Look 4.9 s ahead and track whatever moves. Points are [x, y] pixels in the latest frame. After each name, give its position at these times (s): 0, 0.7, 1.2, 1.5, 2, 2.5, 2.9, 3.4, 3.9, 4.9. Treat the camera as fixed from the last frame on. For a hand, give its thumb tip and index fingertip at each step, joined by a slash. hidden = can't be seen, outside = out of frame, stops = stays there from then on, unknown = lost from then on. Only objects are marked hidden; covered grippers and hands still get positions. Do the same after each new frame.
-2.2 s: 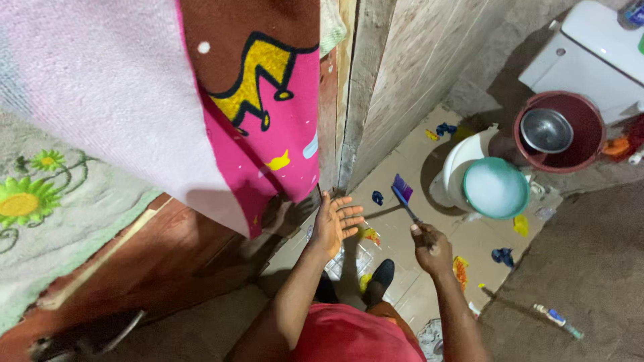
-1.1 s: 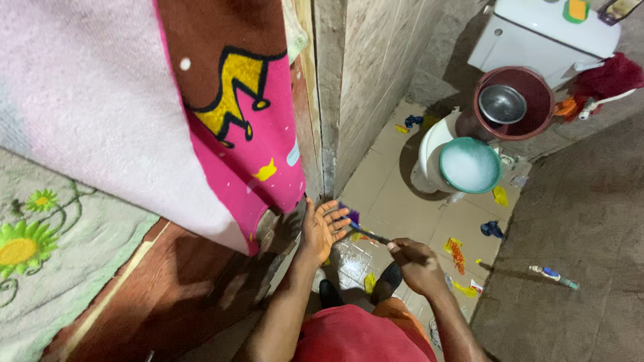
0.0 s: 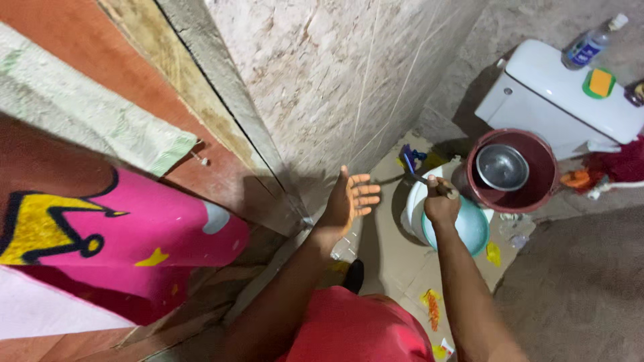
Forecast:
broom with blue-purple bristles and wooden handle: [423, 179] [436, 168] [413, 169] [404, 184] [377, 231] [347, 289] [356, 305] [381, 250] [411, 298] [351, 274]
yellow and red wrapper: [387, 170] [387, 170] [385, 159] [380, 171] hidden hidden hidden hidden hidden [327, 271]
left hand: [342, 168]/[370, 177] [349, 151]/[374, 160] [346, 156]/[371, 164] [348, 165]/[373, 174] [316, 199]/[345, 208] [293, 240]/[323, 250] [276, 254]/[309, 263] [281, 253]/[314, 258] [328, 257]/[356, 262] [265, 275]/[303, 277]
right hand: [430, 177]/[434, 180] [458, 158]/[453, 167] [413, 180]/[418, 185] [410, 197]/[412, 192] [380, 243]/[385, 241] [351, 305]/[356, 298] [372, 315]/[377, 313] [377, 267]/[386, 264] [414, 323]/[421, 318] [355, 301]/[353, 286]

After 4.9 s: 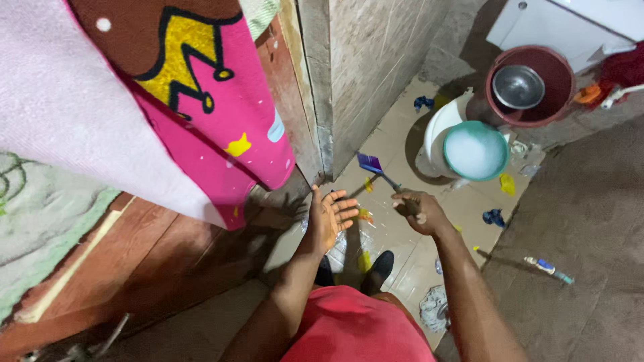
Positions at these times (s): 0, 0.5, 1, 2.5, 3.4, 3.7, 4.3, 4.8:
broom with blue-purple bristles and wooden handle: [392, 185] [394, 251] [414, 274] [461, 189] [471, 120] [466, 89] [450, 75] [457, 65]
crumpled dark blue wrapper: [424, 103] [424, 103] [424, 103] [424, 103] [424, 103] [424, 103] [434, 47] [436, 31]
yellow and red wrapper: [369, 185] [369, 185] [355, 253] [377, 215] hidden hidden hidden hidden
left hand: [313, 188]/[346, 193] [319, 203]/[347, 217] [333, 205]/[358, 223] [366, 107]/[406, 117] [399, 63]/[431, 75] [408, 36]/[433, 55] [418, 12]/[437, 34] [417, 26]/[435, 45]
right hand: [399, 208]/[395, 196] [398, 278]/[390, 264] [436, 284]/[430, 271] [491, 175]/[478, 191] [500, 115]/[488, 125] [482, 89]/[473, 97] [458, 77]/[454, 83] [466, 68]/[461, 74]

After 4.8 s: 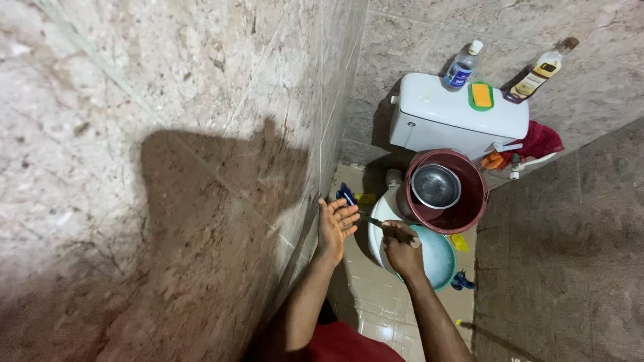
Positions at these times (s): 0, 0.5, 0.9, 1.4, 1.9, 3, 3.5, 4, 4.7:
broom with blue-purple bristles and wooden handle: [375, 222] [371, 198] [360, 218] [370, 255] [376, 234] [378, 202] [357, 224] [362, 251] [410, 327]
crumpled dark blue wrapper: [342, 195] [342, 195] [343, 200] hidden hidden [337, 232] stops
yellow plastic wrapper: [364, 199] [364, 199] [364, 199] [364, 199] [364, 199] [359, 175] [342, 191] [342, 217] [365, 269]
left hand: [321, 202]/[346, 201] [312, 204]/[340, 204] [308, 219]/[333, 220] [305, 217]/[332, 219] [317, 229]/[340, 232] [319, 228]/[341, 233] [307, 230]/[330, 233] [305, 240]/[329, 239] [330, 317]/[351, 311]
right hand: [385, 226]/[383, 228] [380, 200]/[384, 198] [367, 246]/[361, 232] [382, 256]/[383, 255] [394, 232]/[385, 249] [384, 205]/[383, 211] [356, 253]/[354, 237] [354, 275]/[360, 262] outside/[403, 344]

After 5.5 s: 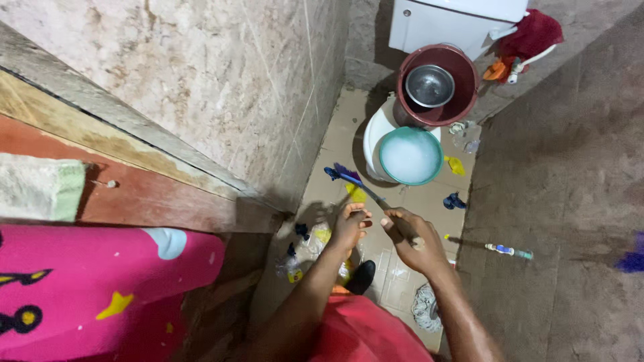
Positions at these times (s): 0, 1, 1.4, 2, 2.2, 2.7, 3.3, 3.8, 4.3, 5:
broom with blue-purple bristles and wooden handle: [381, 203] [347, 214] [356, 196] [368, 218] [372, 227] [390, 287] [386, 296] [343, 251] [345, 239] [355, 218]
crumpled dark blue wrapper: [332, 173] hidden hidden [319, 207] [319, 207] [319, 207] [319, 207] [319, 207] [339, 210] [340, 215]
yellow plastic wrapper: [355, 192] [355, 192] [355, 192] [347, 194] [350, 202] [356, 242] [364, 237] stops
left hand: [363, 211]/[363, 207] [273, 192]/[299, 194] [294, 189]/[316, 194] [355, 220]/[364, 217] [372, 236]/[383, 239] [393, 298]/[405, 291] [396, 291]/[398, 284] [347, 250]/[351, 247] [355, 244]/[356, 241] [366, 226]/[365, 224]
right hand: [384, 221]/[387, 213] [355, 221]/[361, 216] [366, 216]/[373, 211] [360, 246]/[369, 232] [368, 266]/[374, 250] [394, 321]/[398, 315] [438, 336]/[419, 322] [367, 284]/[369, 273] [356, 260]/[360, 252] [363, 240]/[363, 238]

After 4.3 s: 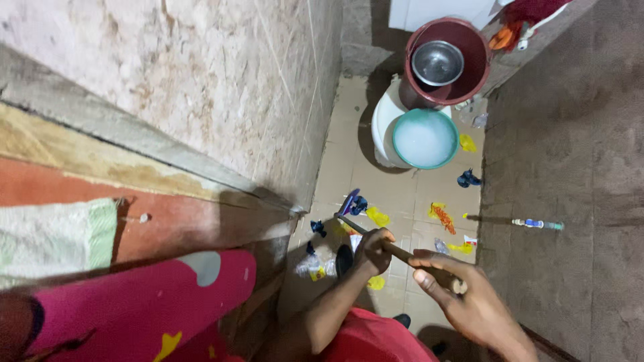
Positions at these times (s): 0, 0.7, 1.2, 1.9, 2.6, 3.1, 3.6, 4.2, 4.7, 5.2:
broom with blue-purple bristles and wooden handle: [382, 242] [385, 216] [412, 238] [381, 277] [421, 346] [427, 292] [460, 298] [408, 240] [441, 304] [470, 351]
crumpled dark blue wrapper: [358, 204] [383, 237] stops
left hand: [388, 242]/[390, 239] [395, 220]/[393, 219] [425, 253]/[424, 253] [400, 279]/[381, 276] [436, 342]/[416, 335] [440, 305]/[426, 292] [488, 314]/[464, 311] [426, 246]/[411, 244] [458, 295]/[440, 298] [495, 332]/[468, 332]
right hand: [411, 272]/[410, 260] [406, 243]/[402, 239] [459, 267]/[454, 266] [414, 312]/[409, 302] outside [456, 350]/[450, 336] [533, 340]/[514, 339] [439, 266]/[429, 263] [496, 325]/[489, 320] outside

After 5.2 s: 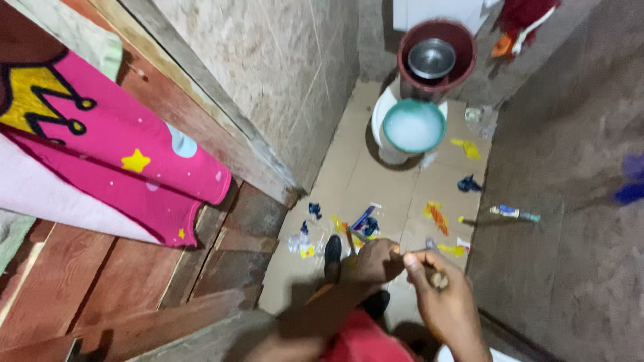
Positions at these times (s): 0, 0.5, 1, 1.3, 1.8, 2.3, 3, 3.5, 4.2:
broom with blue-purple bristles and wooden handle: [380, 249] [353, 216] [327, 232] [317, 221] [293, 245] [335, 237] [349, 260] [348, 251] [329, 257]
crumpled dark blue wrapper: [368, 225] [368, 225] [368, 225] [368, 225] [368, 225] [368, 225] [320, 224] [252, 233] [252, 233]
yellow plastic wrapper: [367, 204] [367, 204] [367, 204] [367, 204] [367, 204] [367, 204] [312, 237] [261, 246] [261, 246]
small crumpled dark wrapper: [315, 210] [315, 210] [315, 210] [315, 210] [254, 227] [269, 237] stops
yellow and red wrapper: [341, 225] [341, 225] [341, 225] [341, 225] [277, 241] [287, 254] stops
left hand: [413, 250]/[395, 257] [378, 235]/[362, 215] [363, 242]/[346, 238] [358, 226]/[348, 229] [335, 241]/[328, 245] [374, 246]/[369, 246] [380, 267]/[373, 271] [389, 253]/[379, 262] [366, 256]/[361, 262]
right hand: [407, 258]/[407, 263] [354, 256]/[355, 244] [342, 286]/[332, 278] [320, 260]/[327, 250] [292, 250]/[305, 248] [335, 265]/[353, 265] [358, 265]/[370, 269] [369, 259]/[378, 267] [333, 263]/[345, 261]

